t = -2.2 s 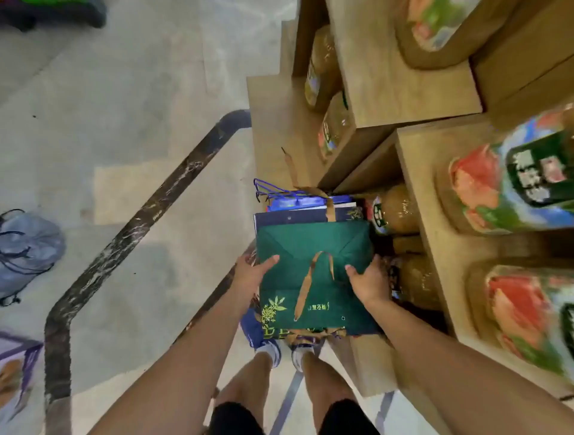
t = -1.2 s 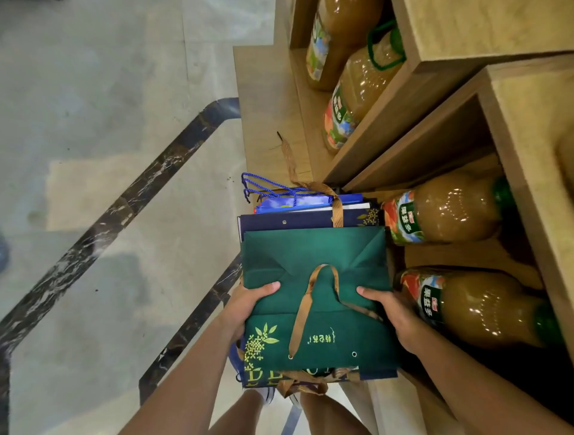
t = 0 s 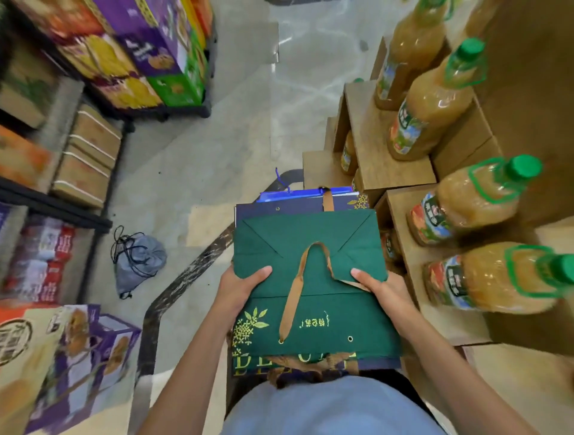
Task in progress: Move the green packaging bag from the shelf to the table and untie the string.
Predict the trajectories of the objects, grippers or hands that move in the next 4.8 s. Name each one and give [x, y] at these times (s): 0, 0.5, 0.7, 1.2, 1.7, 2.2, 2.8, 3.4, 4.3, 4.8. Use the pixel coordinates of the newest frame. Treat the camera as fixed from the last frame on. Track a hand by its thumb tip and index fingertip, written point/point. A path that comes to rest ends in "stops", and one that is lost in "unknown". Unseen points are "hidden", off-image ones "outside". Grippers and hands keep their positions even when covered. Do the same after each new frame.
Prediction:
stack of flat gift bags: [309, 278] [330, 326] [356, 386] outside outside outside hidden hidden hidden hidden
green paper bag with tan ribbon handles: [312, 285] [328, 342] [361, 418] outside outside outside hidden hidden hidden hidden
left hand: [272, 268]/[258, 259] [308, 293]/[306, 273] [355, 359]/[353, 331] outside outside outside unknown
right hand: [352, 270]/[356, 269] [373, 369]/[379, 371] outside outside outside unknown

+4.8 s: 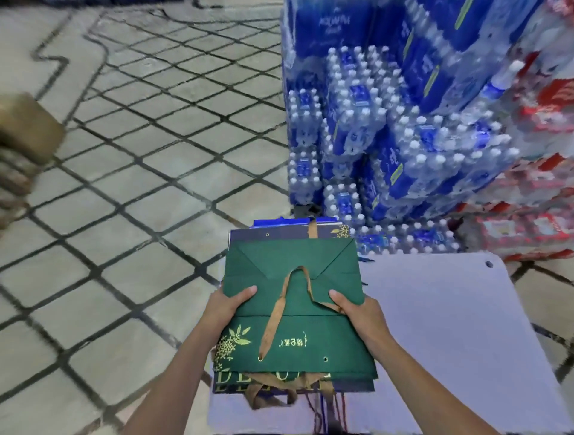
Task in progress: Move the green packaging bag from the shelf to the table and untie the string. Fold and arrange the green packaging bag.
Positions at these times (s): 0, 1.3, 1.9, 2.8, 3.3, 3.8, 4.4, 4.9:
stack of flat gift bags: [292, 303] [278, 298] [261, 302] stops
green paper bag with tan ribbon handles: [293, 305] [277, 305] [390, 288] [402, 305] [399, 332] [402, 344] [398, 347] [404, 352]
left hand: [258, 288]/[247, 282] [236, 290]/[226, 281] [345, 279]/[327, 264] [359, 295]/[350, 290] [373, 331]/[349, 318] [371, 345]/[358, 328] [446, 367]/[444, 355] [423, 367]/[426, 363]
right hand: [331, 293]/[335, 294] [312, 287]/[327, 280] [430, 269]/[431, 262] [440, 291]/[447, 289] [442, 341]/[443, 340] [455, 363]/[442, 357] [451, 364]/[461, 358] [441, 387]/[441, 371]

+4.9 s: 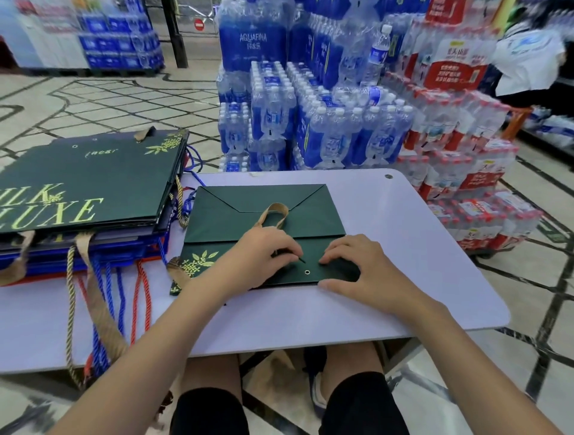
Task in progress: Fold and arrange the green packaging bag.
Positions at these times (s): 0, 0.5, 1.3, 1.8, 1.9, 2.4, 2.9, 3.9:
left hand: [294, 257]/[299, 253] [302, 260]/[304, 265] [306, 271]/[313, 255] [301, 254]/[311, 256] [300, 254]/[311, 255] [297, 252]/[308, 253] [294, 258]/[301, 257] [275, 204]/[296, 205]
right hand: [319, 280]/[320, 261] [319, 279]/[321, 261] [330, 257]/[338, 259] [316, 265]/[321, 279] [317, 265]/[321, 279] [324, 264]/[320, 267] [325, 265]/[333, 268] [312, 256]/[333, 268]

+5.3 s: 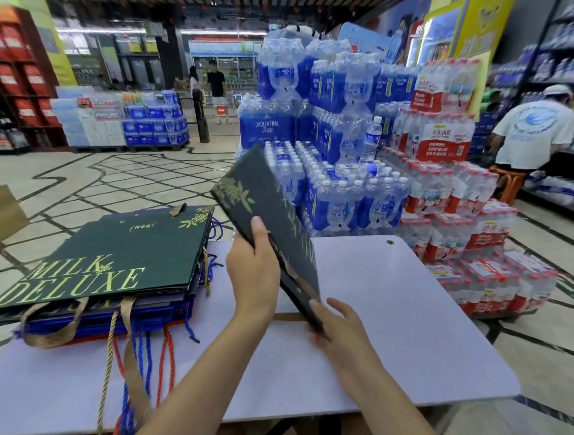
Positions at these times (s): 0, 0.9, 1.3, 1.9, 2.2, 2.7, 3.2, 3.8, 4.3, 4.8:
green paper bag with tan ribbon handles: [276, 235] [292, 291] [295, 291] [297, 293] [299, 292] [296, 293] [293, 292] stops
left hand: [256, 216]/[271, 234] [270, 307]/[269, 302] [313, 290]/[296, 308] [248, 280]/[241, 293] [249, 296]/[249, 282] [311, 302]/[315, 299] [318, 316]/[328, 294] [321, 319]/[326, 321] [325, 317]/[336, 317] [326, 319]/[333, 309]
right hand: [309, 301]/[321, 300] [337, 307]/[333, 309] [328, 298]/[323, 295] [343, 292]/[334, 287] [349, 307]/[340, 300] [347, 311]/[339, 304] [332, 314]/[333, 318] [337, 343]/[332, 316] [340, 336]/[335, 314] [346, 311]/[353, 312]

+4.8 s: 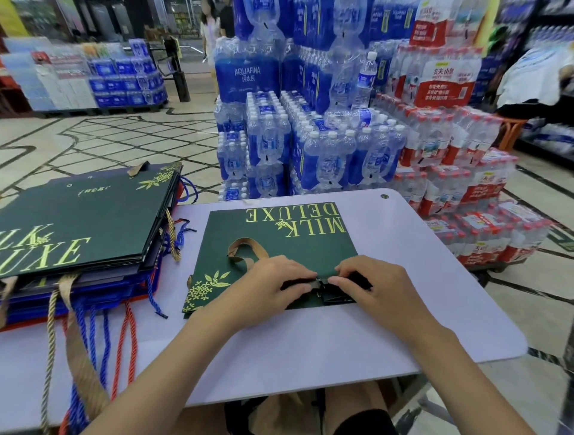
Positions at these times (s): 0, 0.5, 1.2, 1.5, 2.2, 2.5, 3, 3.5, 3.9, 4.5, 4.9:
green paper bag with tan ribbon handles: [272, 254] [273, 255] [271, 256] [268, 256] [264, 260] [276, 267] [311, 251] [415, 146] [402, 213] [382, 221] [363, 223]
left hand: [310, 286]/[319, 273] [313, 273]/[324, 273] [310, 278]/[316, 272] [300, 278]/[309, 270] [267, 225]/[271, 224] [248, 247]/[264, 231] [222, 292]/[254, 262] [314, 200]/[321, 201] [340, 213]/[344, 212] [323, 218]/[302, 224] [292, 204]/[282, 203]
right hand: [332, 276]/[341, 277] [328, 275]/[330, 289] [340, 272]/[345, 281] [335, 278]/[335, 278] [334, 296]/[333, 295] [347, 261]/[361, 282] [393, 243]/[379, 230] [480, 211]/[479, 168] [451, 212]/[454, 208] [417, 220]/[432, 218] [405, 206]/[419, 195]

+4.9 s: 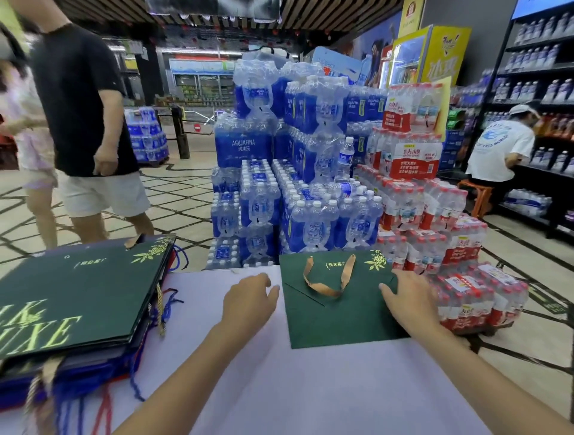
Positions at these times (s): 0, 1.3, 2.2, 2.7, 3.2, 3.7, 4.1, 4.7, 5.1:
green paper bag with tan ribbon handles: [343, 298] [326, 343] stops
green Milk Deluxe paper bag: [75, 294] [67, 312] [257, 269] [308, 309] [280, 330] [264, 335] [255, 338] [256, 339] [263, 334]
left hand: [276, 280]/[267, 278] [123, 350]/[134, 340] [168, 297]/[199, 284] [213, 320]/[248, 304] [241, 389]/[260, 359] [225, 378]/[225, 379] [228, 398]/[231, 377] [293, 355]/[297, 364] [228, 347]/[225, 358]
right hand: [380, 282]/[392, 270] [162, 295]/[171, 306] [334, 260]/[314, 270] [308, 352]/[314, 342] [313, 381]/[310, 387] [323, 342]/[313, 339] [324, 318]/[314, 327] [328, 348]/[329, 337] [325, 366]/[329, 366]

